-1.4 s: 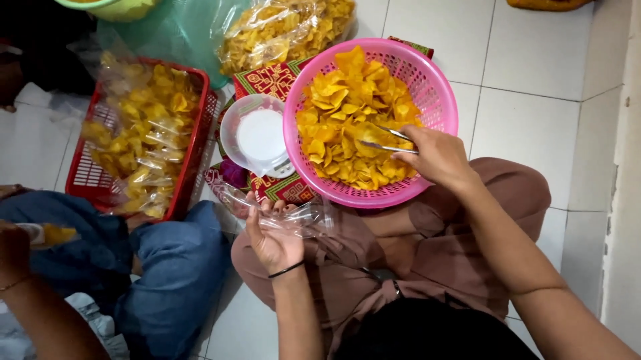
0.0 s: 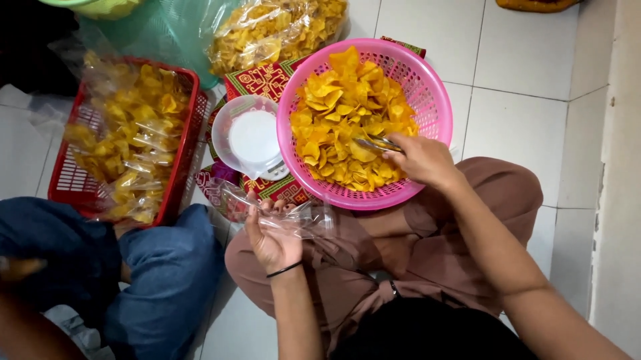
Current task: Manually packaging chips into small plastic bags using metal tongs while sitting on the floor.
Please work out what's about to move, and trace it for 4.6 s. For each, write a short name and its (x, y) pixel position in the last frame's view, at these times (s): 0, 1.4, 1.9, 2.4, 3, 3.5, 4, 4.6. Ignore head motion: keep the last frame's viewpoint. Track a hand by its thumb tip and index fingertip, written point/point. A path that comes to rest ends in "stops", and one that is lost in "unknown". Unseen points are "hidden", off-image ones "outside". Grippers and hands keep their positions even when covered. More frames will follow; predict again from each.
metal tongs: (386, 146) (408, 141) (411, 168) (398, 189) (391, 191) (390, 195) (395, 200) (391, 194)
small clear plastic bag: (280, 213) (276, 214) (282, 206) (294, 194) (305, 190) (310, 191) (308, 196) (304, 193)
folded yellow chip: hidden (370, 137) (364, 154) (348, 196) (323, 188) (316, 191) (311, 193) (300, 192)
left hand: (250, 208)/(250, 191) (245, 211)/(245, 193) (253, 200)/(254, 183) (282, 187)/(273, 167) (294, 178)/(292, 160) (324, 180)/(307, 161) (312, 183)/(301, 165) (316, 185)/(304, 165)
right hand: (389, 154)/(390, 144) (407, 154)/(416, 146) (431, 183)/(417, 176) (413, 201)/(403, 199) (403, 215)/(390, 190) (400, 213)/(390, 190) (408, 218)/(401, 196) (409, 222)/(397, 189)

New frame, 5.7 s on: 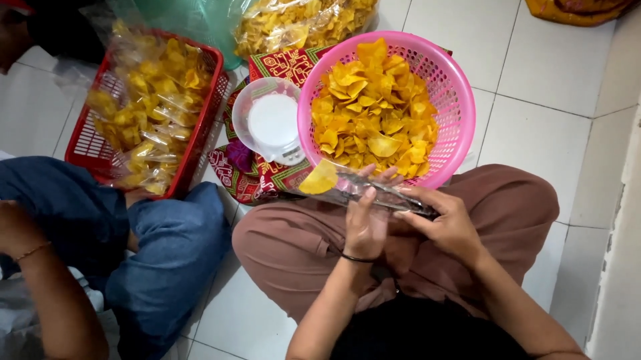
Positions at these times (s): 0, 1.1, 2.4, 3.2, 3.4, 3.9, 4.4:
metal tongs: (389, 196) (480, 199) (489, 153) (430, 187) (422, 195) (407, 196) (409, 195)
small clear plastic bag: (351, 188) (340, 205) (300, 201) (340, 191) (349, 192) (361, 193) (359, 194)
folded yellow chip: (319, 179) (302, 198) (259, 206) (297, 196) (306, 194) (318, 194) (316, 193)
oval yellow chip: (384, 146) (384, 146) (394, 155) (346, 187) (342, 186) (328, 187) (328, 186)
left hand: (370, 190)/(370, 165) (298, 195)/(324, 175) (257, 205)/(267, 187) (308, 193)/(317, 163) (323, 190)/(330, 160) (349, 188)/(355, 165) (345, 189)/(347, 160)
right hand: (401, 219)/(402, 193) (479, 226)/(490, 192) (502, 157)/(517, 151) (434, 189)/(449, 185) (424, 201)/(440, 191) (408, 206)/(424, 197) (416, 206)/(433, 196)

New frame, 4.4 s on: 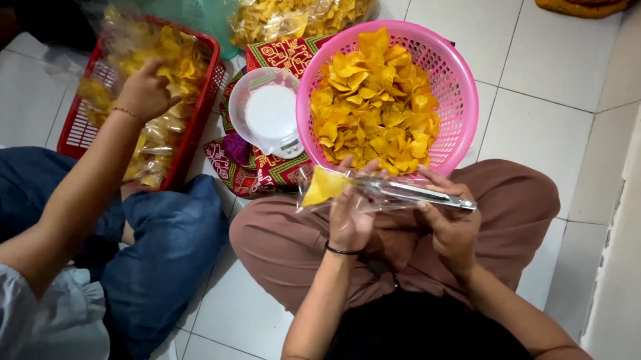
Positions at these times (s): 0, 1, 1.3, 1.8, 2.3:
metal tongs: (413, 192) (421, 202) (427, 203) (502, 150) (441, 90)
small clear plastic bag: (361, 191) (371, 211) (367, 213) (323, 186) (294, 162)
folded yellow chip: (317, 190) (318, 198) (313, 203) (269, 195) (243, 176)
oval yellow chip: (330, 183) (322, 197) (318, 202) (273, 194) (247, 174)
left hand: (346, 186)/(348, 156) (299, 197)/(321, 167) (295, 204)/(312, 176) (255, 205)/(254, 179) (228, 183)/(230, 162)
right hand: (420, 204)/(436, 193) (430, 212)/(444, 194) (434, 212)/(445, 194) (509, 159)/(531, 151) (439, 94)/(458, 93)

